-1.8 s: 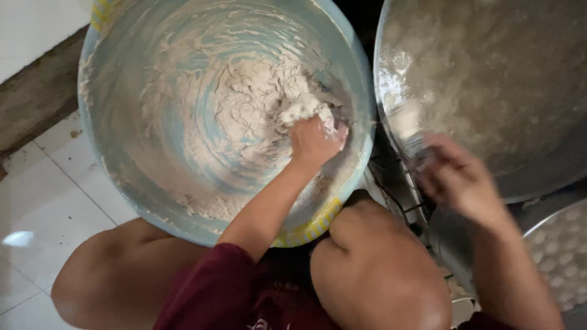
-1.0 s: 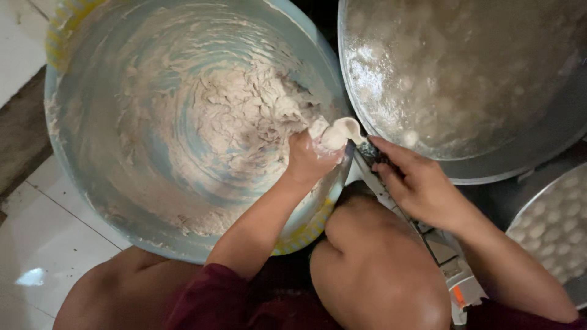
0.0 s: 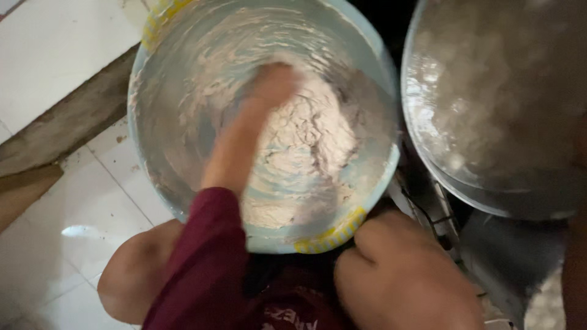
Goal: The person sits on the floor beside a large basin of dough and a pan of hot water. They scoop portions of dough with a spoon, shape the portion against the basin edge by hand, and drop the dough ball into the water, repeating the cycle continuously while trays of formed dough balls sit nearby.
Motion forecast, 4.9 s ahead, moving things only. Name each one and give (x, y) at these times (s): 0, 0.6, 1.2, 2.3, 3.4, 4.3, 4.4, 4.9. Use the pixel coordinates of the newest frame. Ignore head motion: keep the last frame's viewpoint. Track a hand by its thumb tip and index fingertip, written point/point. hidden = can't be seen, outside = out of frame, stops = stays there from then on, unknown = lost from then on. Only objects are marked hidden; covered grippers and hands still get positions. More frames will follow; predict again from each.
white scoop spoon with black handle: (543, 102) (557, 104) (414, 174) (410, 174) (459, 163) (513, 129) (516, 124) (367, 137)
mass of pale sticky dough: (305, 124) (297, 119) (307, 118) (302, 119) (306, 122) (298, 116) (302, 115) (302, 107)
left hand: (305, 83)/(292, 70) (336, 160)/(343, 142) (385, 164)/(377, 152) (388, 160)/(379, 151) (381, 148)/(366, 153) (357, 146)/(347, 138) (352, 151)/(350, 141) (334, 135)/(340, 128)
right hand: (561, 108)/(573, 104) (547, 129)/(575, 101) (426, 202)/(423, 175) (423, 201)/(423, 173) (476, 187)/(470, 169) (517, 154)/(508, 131) (522, 154)/(514, 128) (380, 162)/(377, 137)

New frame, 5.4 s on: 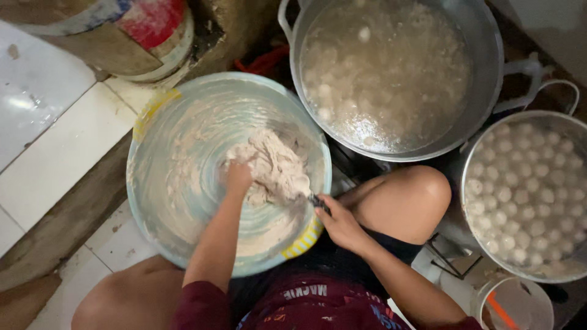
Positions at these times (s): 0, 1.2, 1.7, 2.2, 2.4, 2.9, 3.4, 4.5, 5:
white scoop spoon with black handle: (313, 199) (342, 173) (387, 151) (361, 168) (341, 180) (366, 144) (338, 181) (347, 169) (334, 180)
left hand: (250, 166)/(249, 163) (330, 176)/(320, 169) (307, 187)/(299, 184) (325, 173)/(317, 174) (331, 181)/(323, 179) (311, 183)/(301, 188) (324, 183)/(315, 180) (321, 172)/(312, 176) (324, 185)/(311, 180)
right hand: (316, 208)/(316, 194) (355, 190)/(347, 170) (394, 170)/(392, 148) (378, 179)/(370, 163) (358, 196)/(350, 176) (375, 158)/(371, 138) (356, 195)/(349, 175) (357, 185)/(351, 171) (349, 191)/(337, 176)

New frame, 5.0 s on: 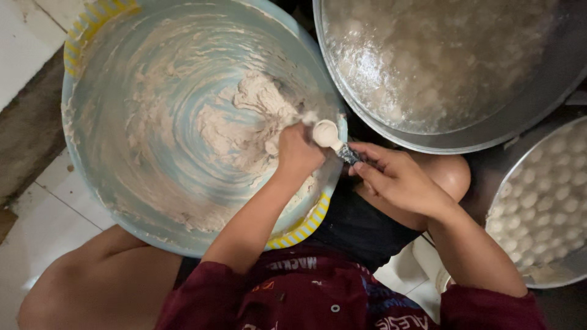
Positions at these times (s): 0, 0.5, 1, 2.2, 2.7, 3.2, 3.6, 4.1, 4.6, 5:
white scoop spoon with black handle: (343, 150) (394, 85) (347, 147) (355, 128) (427, 58) (357, 132) (419, 78) (387, 122) (365, 135) (482, 72)
left hand: (325, 144)/(310, 135) (320, 130)/(315, 124) (338, 137)/(331, 129) (339, 118)/(330, 116) (319, 115)/(307, 119) (342, 122)/(334, 118) (317, 120)/(306, 127) (334, 127)/(322, 128) (305, 140)/(302, 134) (298, 139)/(296, 134)
right hand: (360, 168)/(347, 145) (402, 103)/(404, 79) (364, 164)/(352, 140) (371, 150)/(368, 121) (428, 85)/(432, 54) (373, 151)/(366, 122) (423, 108)/(417, 81) (409, 139)/(401, 120) (385, 148)/(371, 133) (484, 97)/(497, 72)

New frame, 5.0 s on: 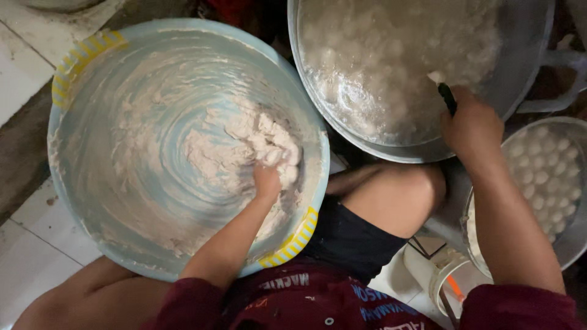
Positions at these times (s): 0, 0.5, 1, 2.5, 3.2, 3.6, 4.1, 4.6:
white scoop spoon with black handle: (444, 91) (354, 156) (370, 150) (456, 96) (341, 172) (442, 123) (340, 169) (432, 110)
mass of pale sticky dough: (248, 147) (245, 143) (237, 145) (234, 143) (241, 148) (240, 147) (242, 146) (256, 147)
left hand: (284, 159)/(281, 154) (323, 153)/(313, 151) (303, 148)/(287, 148) (298, 129)/(288, 135) (316, 162)/(314, 150) (302, 144)/(294, 151) (330, 163)/(322, 158) (224, 136)/(215, 141)
right hand: (448, 112)/(457, 90) (375, 170)/(368, 152) (379, 171)/(375, 147) (445, 119)/(452, 101) (356, 186)/(346, 165) (443, 141)/(450, 117) (351, 190)/(347, 163) (429, 132)/(435, 114)

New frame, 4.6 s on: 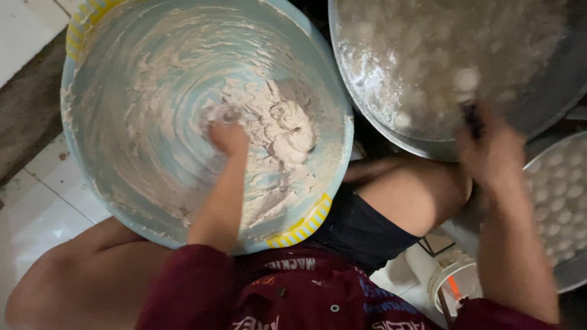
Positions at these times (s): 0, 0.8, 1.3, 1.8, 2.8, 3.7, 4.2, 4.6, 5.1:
white scoop spoon with black handle: (470, 105) (362, 156) (459, 125) (375, 153) (506, 95) (440, 144) (377, 156) (355, 155) (478, 79)
mass of pale sticky dough: (272, 124) (263, 122) (259, 119) (264, 122) (259, 116) (261, 116) (268, 118) (261, 115) (269, 114)
left hand: (241, 109)/(231, 113) (345, 147)/(343, 143) (314, 128)/(310, 130) (350, 144)/(341, 144) (327, 136)/(322, 132) (322, 127)/(306, 131) (343, 147)/(335, 142) (308, 151)/(296, 144) (304, 129)/(307, 120)
right hand: (462, 129)/(471, 110) (373, 180)/(371, 149) (454, 147)/(466, 121) (387, 177)/(390, 147) (495, 118)/(504, 101) (434, 165)/(442, 138) (391, 177)/(390, 151) (370, 171)/(358, 151) (472, 98)/(485, 77)

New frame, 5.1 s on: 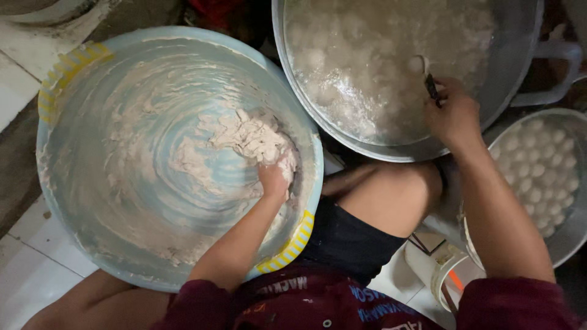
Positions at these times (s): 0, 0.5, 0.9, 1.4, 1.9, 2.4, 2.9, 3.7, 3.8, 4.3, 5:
white scoop spoon with black handle: (429, 82) (367, 141) (329, 165) (415, 102) (326, 164) (392, 82) (372, 115) (370, 83) (381, 79) (325, 151) (417, 43)
left hand: (281, 152)/(283, 142) (318, 145)/(307, 149) (312, 155)/(301, 146) (296, 138)/(289, 148) (316, 154)/(310, 148) (289, 140)/(271, 144) (307, 138)/(295, 142) (294, 138)/(286, 144) (295, 137)/(288, 144) (316, 145)/(309, 140) (295, 138)/(286, 125)
right hand: (427, 100)/(435, 80) (384, 151)/(378, 137) (347, 179)/(336, 161) (412, 122)/(416, 101) (340, 181)/(330, 156) (397, 102)/(393, 83) (389, 133)/(380, 119) (377, 101)/(377, 74) (382, 102)/(381, 78) (338, 165)/(327, 144) (419, 69)/(423, 51)

